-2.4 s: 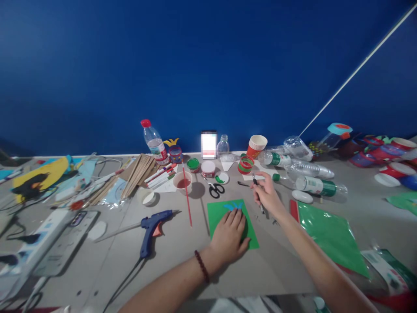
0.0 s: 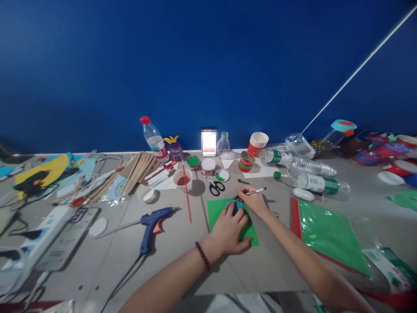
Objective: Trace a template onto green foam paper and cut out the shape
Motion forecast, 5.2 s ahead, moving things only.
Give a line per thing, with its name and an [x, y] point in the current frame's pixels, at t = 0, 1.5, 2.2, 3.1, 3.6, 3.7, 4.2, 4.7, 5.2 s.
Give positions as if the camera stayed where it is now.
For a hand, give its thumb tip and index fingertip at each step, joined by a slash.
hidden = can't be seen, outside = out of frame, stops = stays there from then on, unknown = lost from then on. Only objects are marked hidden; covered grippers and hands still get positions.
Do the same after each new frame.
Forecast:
right hand: [236, 189]/[242, 197] [241, 190]/[246, 199] [244, 193]/[250, 200] [244, 193]/[250, 199] [243, 192]/[247, 198] stops

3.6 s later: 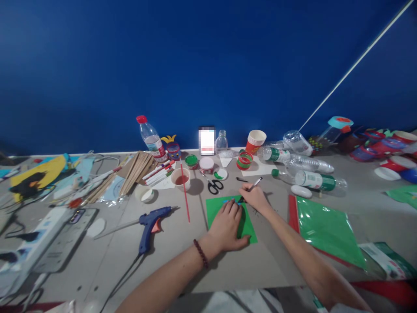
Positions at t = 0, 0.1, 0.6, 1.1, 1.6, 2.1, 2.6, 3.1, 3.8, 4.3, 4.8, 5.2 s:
black and white pen: [251, 189] [251, 189] [252, 188] [253, 187] [253, 186] [254, 188] [252, 189] [256, 187] [258, 187] [258, 187] [261, 191] [259, 200]
right hand: [241, 190]/[245, 196] [241, 190]/[246, 196] [242, 190]/[246, 195] [242, 188]/[247, 194] [244, 187]/[247, 194] [244, 188]/[248, 195] [243, 190]/[247, 196] [246, 187]/[249, 194] [247, 186]/[250, 193] [249, 186]/[252, 193] [247, 182]/[243, 186] [242, 186]/[237, 188]

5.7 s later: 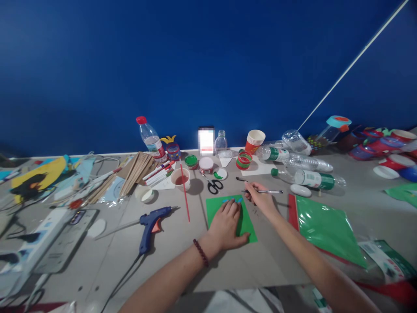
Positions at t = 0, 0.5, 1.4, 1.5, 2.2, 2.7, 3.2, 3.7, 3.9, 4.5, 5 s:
black and white pen: [263, 192] [265, 199] [263, 200] [264, 200] [263, 200] [262, 201] stops
left hand: [250, 237]/[243, 207] [250, 238]/[242, 206] [250, 237]/[243, 206] [250, 236]/[243, 207] [241, 224]/[243, 205] [240, 223]/[243, 205] [240, 223]/[244, 205] [239, 222]/[242, 205] [240, 222]/[243, 207] [240, 224]/[239, 216] [239, 224]/[238, 218]
right hand: [245, 182]/[247, 191] [248, 191]/[252, 203] [247, 191]/[251, 203] [247, 192]/[252, 203] [247, 192]/[252, 203] [245, 192]/[251, 204] [247, 192]/[252, 204] [244, 193]/[250, 205] stops

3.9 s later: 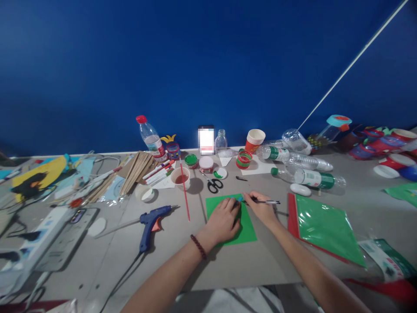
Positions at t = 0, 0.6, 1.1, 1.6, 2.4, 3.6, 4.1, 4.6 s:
left hand: [239, 221]/[243, 206] [239, 223]/[238, 215] stops

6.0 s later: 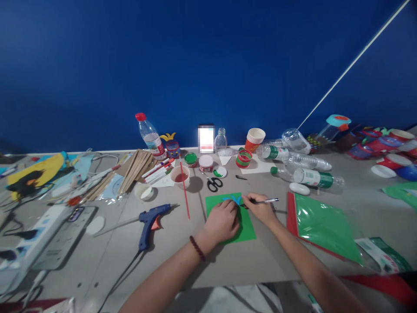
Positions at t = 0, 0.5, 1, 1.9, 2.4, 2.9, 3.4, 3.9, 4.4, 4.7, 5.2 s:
black and white pen: [261, 202] [260, 202] [257, 204] [254, 207] [253, 207] [265, 202] [265, 197] [251, 188] [249, 192] stops
left hand: [237, 221]/[238, 215] [230, 218]/[235, 210] [225, 213]/[233, 208] [224, 212]/[231, 208] [224, 210]/[230, 208] [226, 213]/[234, 206] [242, 228]/[242, 210] [244, 232]/[244, 211] [244, 231]/[242, 212] stops
right hand: [241, 196]/[247, 207] [241, 196]/[246, 208] [238, 198]/[245, 209] [234, 201]/[240, 210] [232, 203]/[236, 209] [246, 191]/[248, 203] [243, 188]/[246, 195] [232, 184]/[238, 192] [232, 187]/[237, 195] stops

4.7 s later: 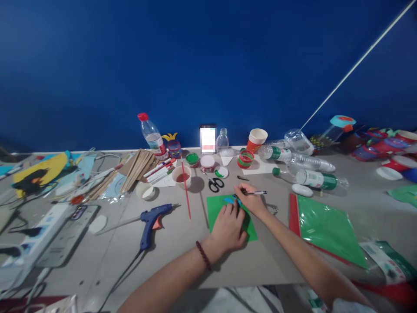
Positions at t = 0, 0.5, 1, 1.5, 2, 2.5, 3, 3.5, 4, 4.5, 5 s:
left hand: [243, 231]/[242, 213] [244, 231]/[242, 213] [246, 231]/[243, 211] [245, 231]/[242, 212] [246, 231]/[243, 213] [246, 232]/[241, 220] stops

